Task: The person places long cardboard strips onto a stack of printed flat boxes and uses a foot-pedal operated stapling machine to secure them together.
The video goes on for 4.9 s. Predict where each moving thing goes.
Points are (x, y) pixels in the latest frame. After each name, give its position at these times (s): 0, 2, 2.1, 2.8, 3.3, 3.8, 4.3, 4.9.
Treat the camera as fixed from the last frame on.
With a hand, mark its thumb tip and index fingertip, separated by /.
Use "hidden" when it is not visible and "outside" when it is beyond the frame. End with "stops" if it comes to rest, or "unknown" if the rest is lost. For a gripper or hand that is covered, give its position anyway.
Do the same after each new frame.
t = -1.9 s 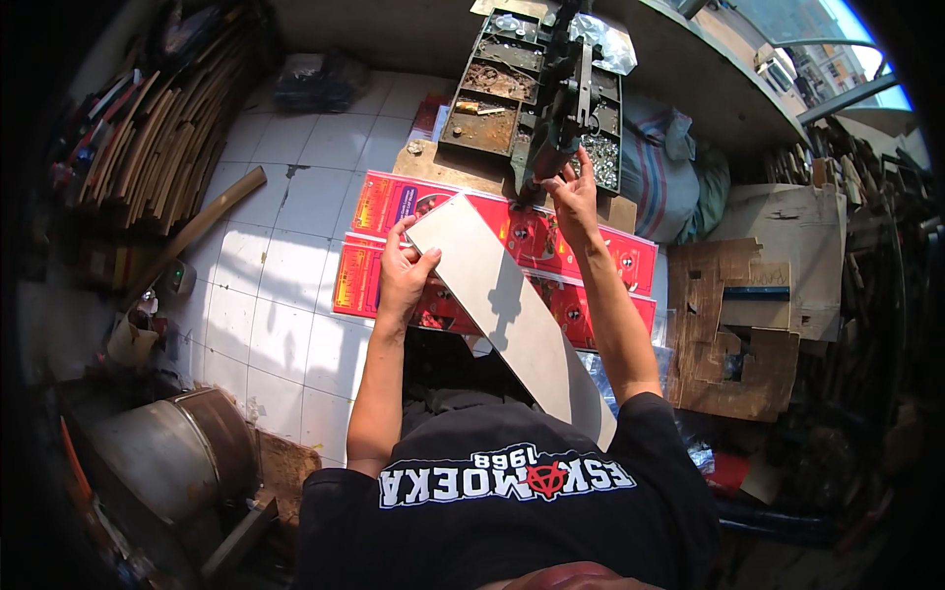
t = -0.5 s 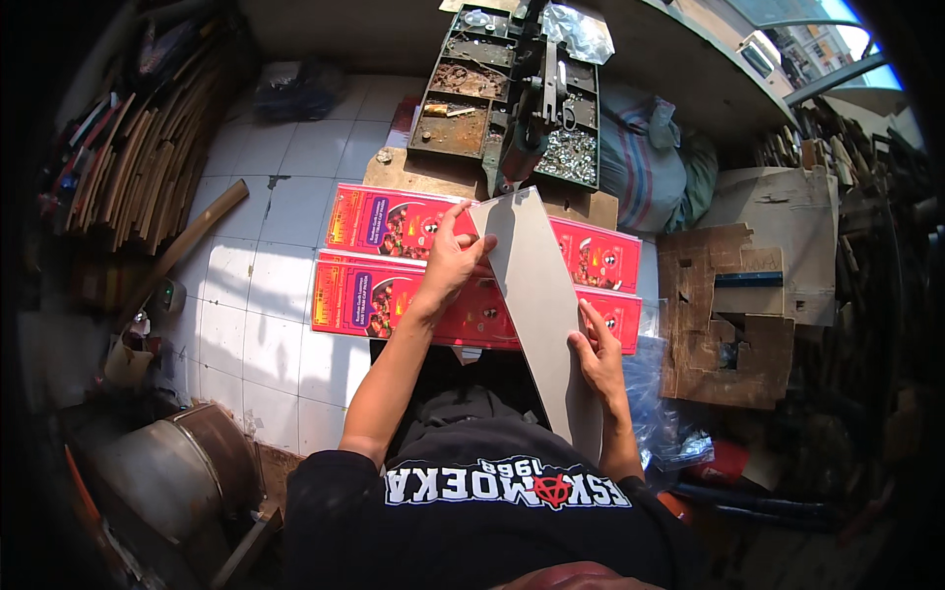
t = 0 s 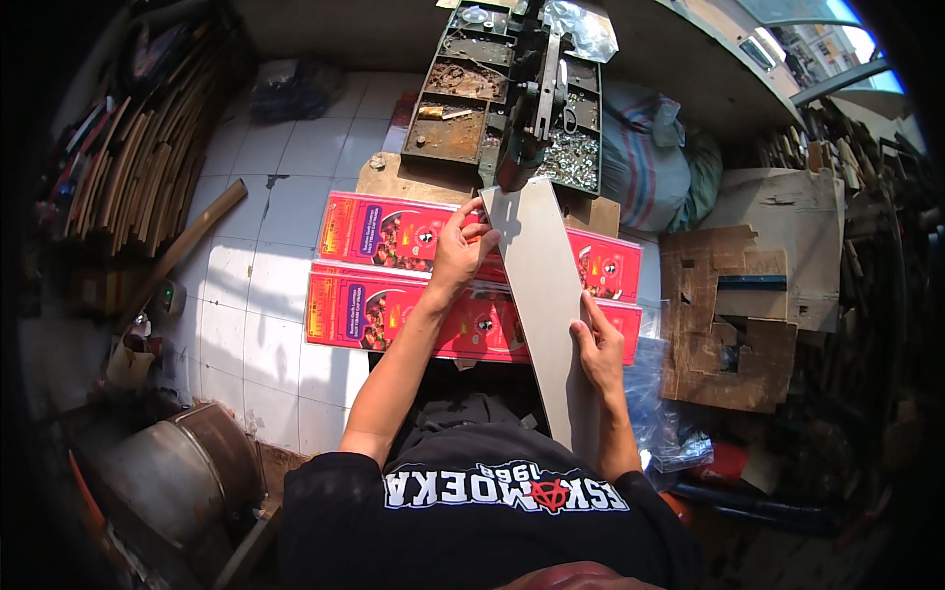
long red printed cardboard strip with grey back: (551, 304) (553, 308) (553, 306) (555, 317) (546, 321) (524, 318) (547, 338) (486, 320)
left hand: (498, 233)/(482, 200) (502, 233)/(485, 190) (501, 234)/(484, 191) (501, 237)/(481, 195) (477, 264)/(479, 237) (434, 253)/(437, 248) (476, 265)/(468, 223) (372, 269)/(379, 252)
right hand: (576, 322)/(587, 292) (578, 320)/(586, 292) (577, 321)/(586, 293) (581, 326)/(591, 297) (586, 350)/(600, 320) (582, 339)/(588, 311) (526, 367)/(500, 400) (610, 315)/(581, 336)

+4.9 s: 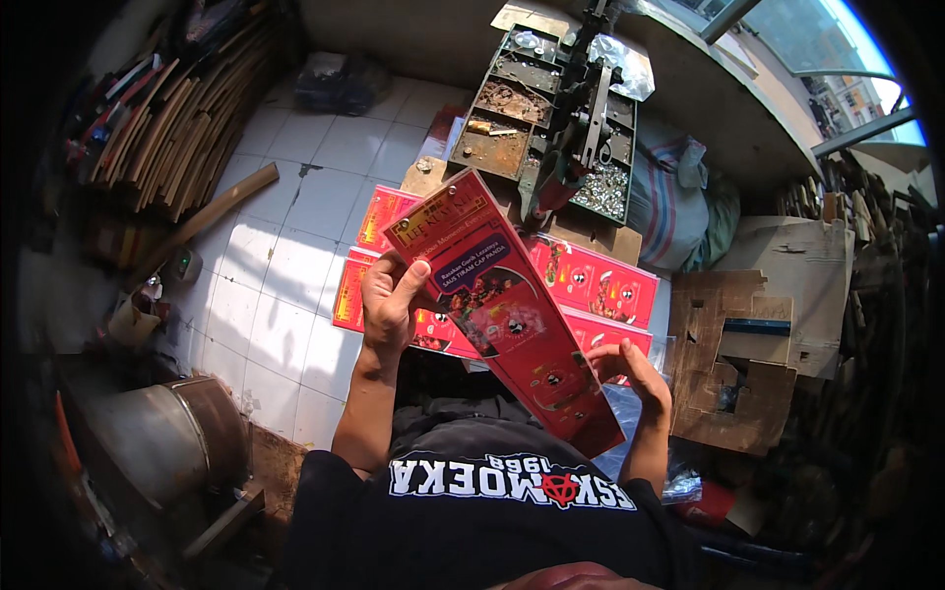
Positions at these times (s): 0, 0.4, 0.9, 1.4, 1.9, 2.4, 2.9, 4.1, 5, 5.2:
long red printed cardboard strip with grey back: (512, 324) (492, 326) (514, 258) stops
long red printed cardboard strip with grey back: (461, 327) (461, 327) (461, 327) (501, 328) stops
left hand: (418, 260)/(424, 246) (321, 279)/(323, 267) (347, 239)/(310, 237) (359, 269)/(349, 263) (362, 260)/(354, 257) (413, 243)/(390, 211) (454, 246)/(439, 222) (454, 247)/(434, 218) (451, 255)/(433, 233) (453, 253)/(436, 233)
right hand: (624, 336)/(594, 354) (687, 366)/(659, 357) (671, 324)/(682, 314) (636, 344)/(632, 337) (631, 351)/(626, 344) (601, 322)/(636, 306) (565, 279)/(584, 271) (565, 275)/(580, 273) (593, 208)/(598, 196) (592, 179)/(595, 168)

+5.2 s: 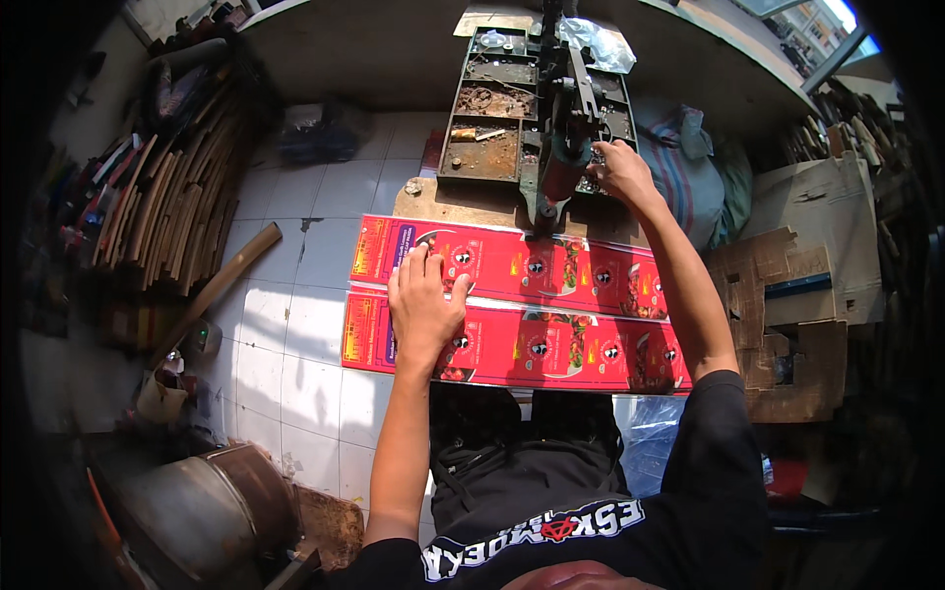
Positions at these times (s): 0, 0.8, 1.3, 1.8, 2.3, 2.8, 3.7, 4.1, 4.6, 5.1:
long red printed cardboard strip with grey back: (529, 347) (529, 347) (529, 347) (529, 347) (536, 346) (525, 349) (540, 326) (516, 374) (593, 361) (594, 341)
left hand: (463, 277)/(441, 258) (465, 279)/(440, 259) (465, 279)/(440, 258) (464, 278)/(441, 260) (404, 296)/(376, 268) (348, 329)/(335, 315) (309, 354)/(293, 290) (357, 344)/(331, 310) (531, 279)/(522, 250) (524, 251)/(525, 234)
right hand: (598, 167)/(599, 154) (613, 147)/(609, 140) (576, 187)/(573, 184) (555, 215)/(551, 201) (678, 316)/(690, 292) (682, 356)/(702, 342) (776, 371)/(756, 353) (753, 404)/(733, 384) (635, 410)/(644, 369) (635, 378)/(644, 343)

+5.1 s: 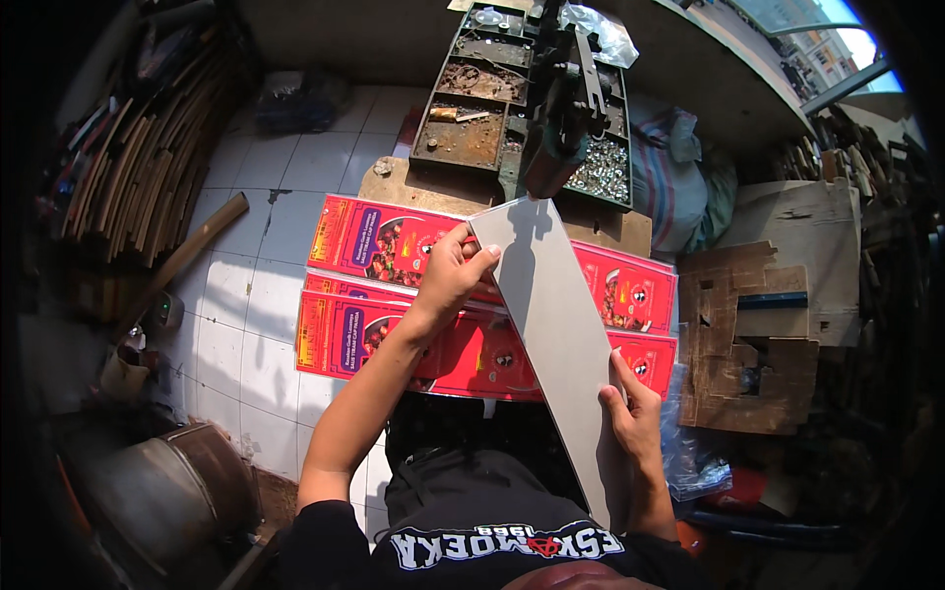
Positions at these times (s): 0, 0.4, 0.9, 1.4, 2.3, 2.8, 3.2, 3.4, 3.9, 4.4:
long red printed cardboard strip with grey back: (564, 347) (568, 343) (569, 342) (571, 341) (520, 366) (519, 355) (520, 356) (521, 357) stops
left hand: (497, 247)/(499, 228) (500, 250)/(501, 229) (499, 251)/(497, 227) (502, 251)/(488, 212) (446, 274)/(426, 235) (440, 270)/(421, 233) (445, 270)/(425, 231) (446, 269)/(427, 230) stops
right hand: (604, 388)/(616, 353) (607, 388)/(619, 354) (609, 387)/(619, 353) (608, 386)/(617, 352) (604, 343)/(602, 329) (597, 176)/(599, 172) (611, 168)/(601, 159) (602, 176)/(596, 168) (598, 165)/(598, 162) (600, 166)/(594, 155)

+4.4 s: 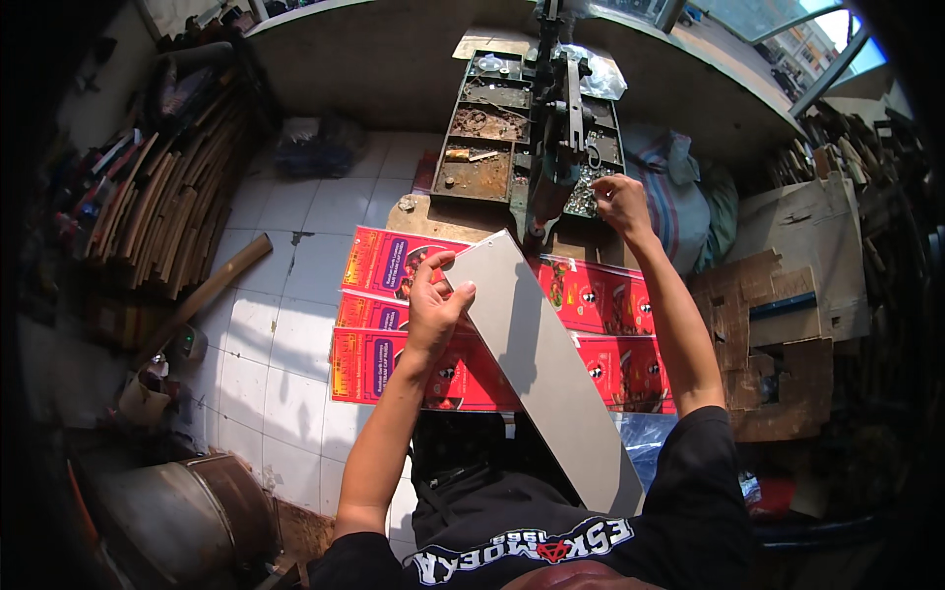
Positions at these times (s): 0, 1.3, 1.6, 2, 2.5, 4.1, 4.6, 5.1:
long red printed cardboard strip with grey back: (546, 367) (547, 368) (545, 370) (545, 366) (544, 367) (549, 358) (562, 374) (596, 356)
left hand: (471, 284)/(453, 254) (472, 283)/(455, 253) (471, 283)/(454, 253) (471, 285)/(454, 253) (471, 283)/(453, 253) (471, 266)/(452, 234) (502, 293)/(478, 262) (536, 268)/(523, 241)
right hand: (600, 192)/(594, 183) (583, 198)/(584, 189) (584, 197)/(584, 190) (584, 192)/(583, 184) (581, 200)/(575, 202) (587, 312)/(582, 288) (607, 425)/(619, 382) (627, 396)/(638, 357)

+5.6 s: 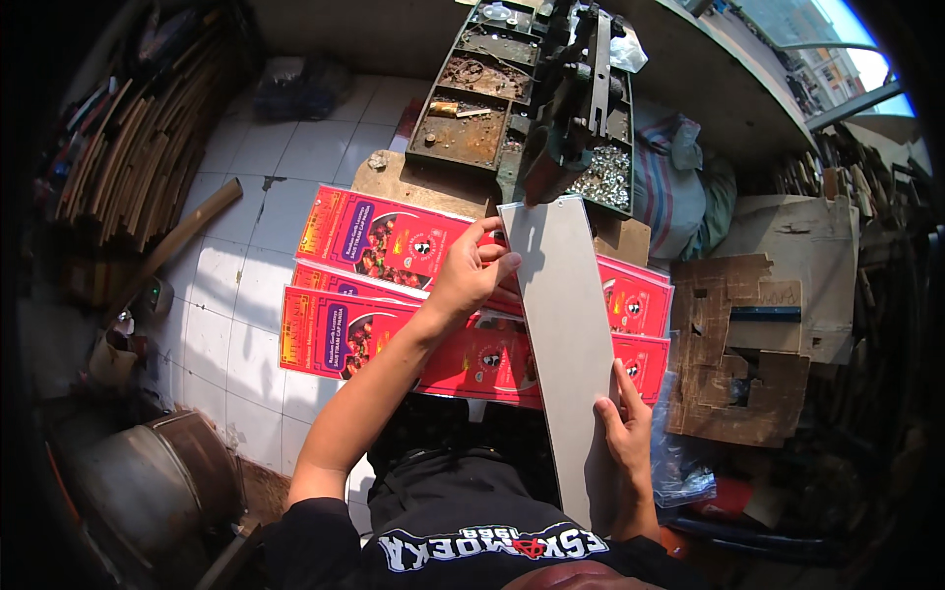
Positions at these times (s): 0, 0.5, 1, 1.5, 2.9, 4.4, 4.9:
long red printed cardboard strip with grey back: (574, 351) (576, 350) (575, 349) (575, 350) (578, 356) (547, 405) (541, 421)
left hand: (518, 256)/(510, 224) (523, 251)/(513, 220) (525, 252)/(516, 221) (526, 252)/(515, 219) (526, 249)/(508, 200) (515, 303)/(522, 261) (431, 296)/(486, 230)
right hand: (601, 401)/(616, 363) (602, 398)/(619, 360) (604, 396)/(620, 357) (606, 397)/(621, 358) (602, 393)/(620, 353) (547, 450)/(508, 438) (539, 460)/(489, 474)

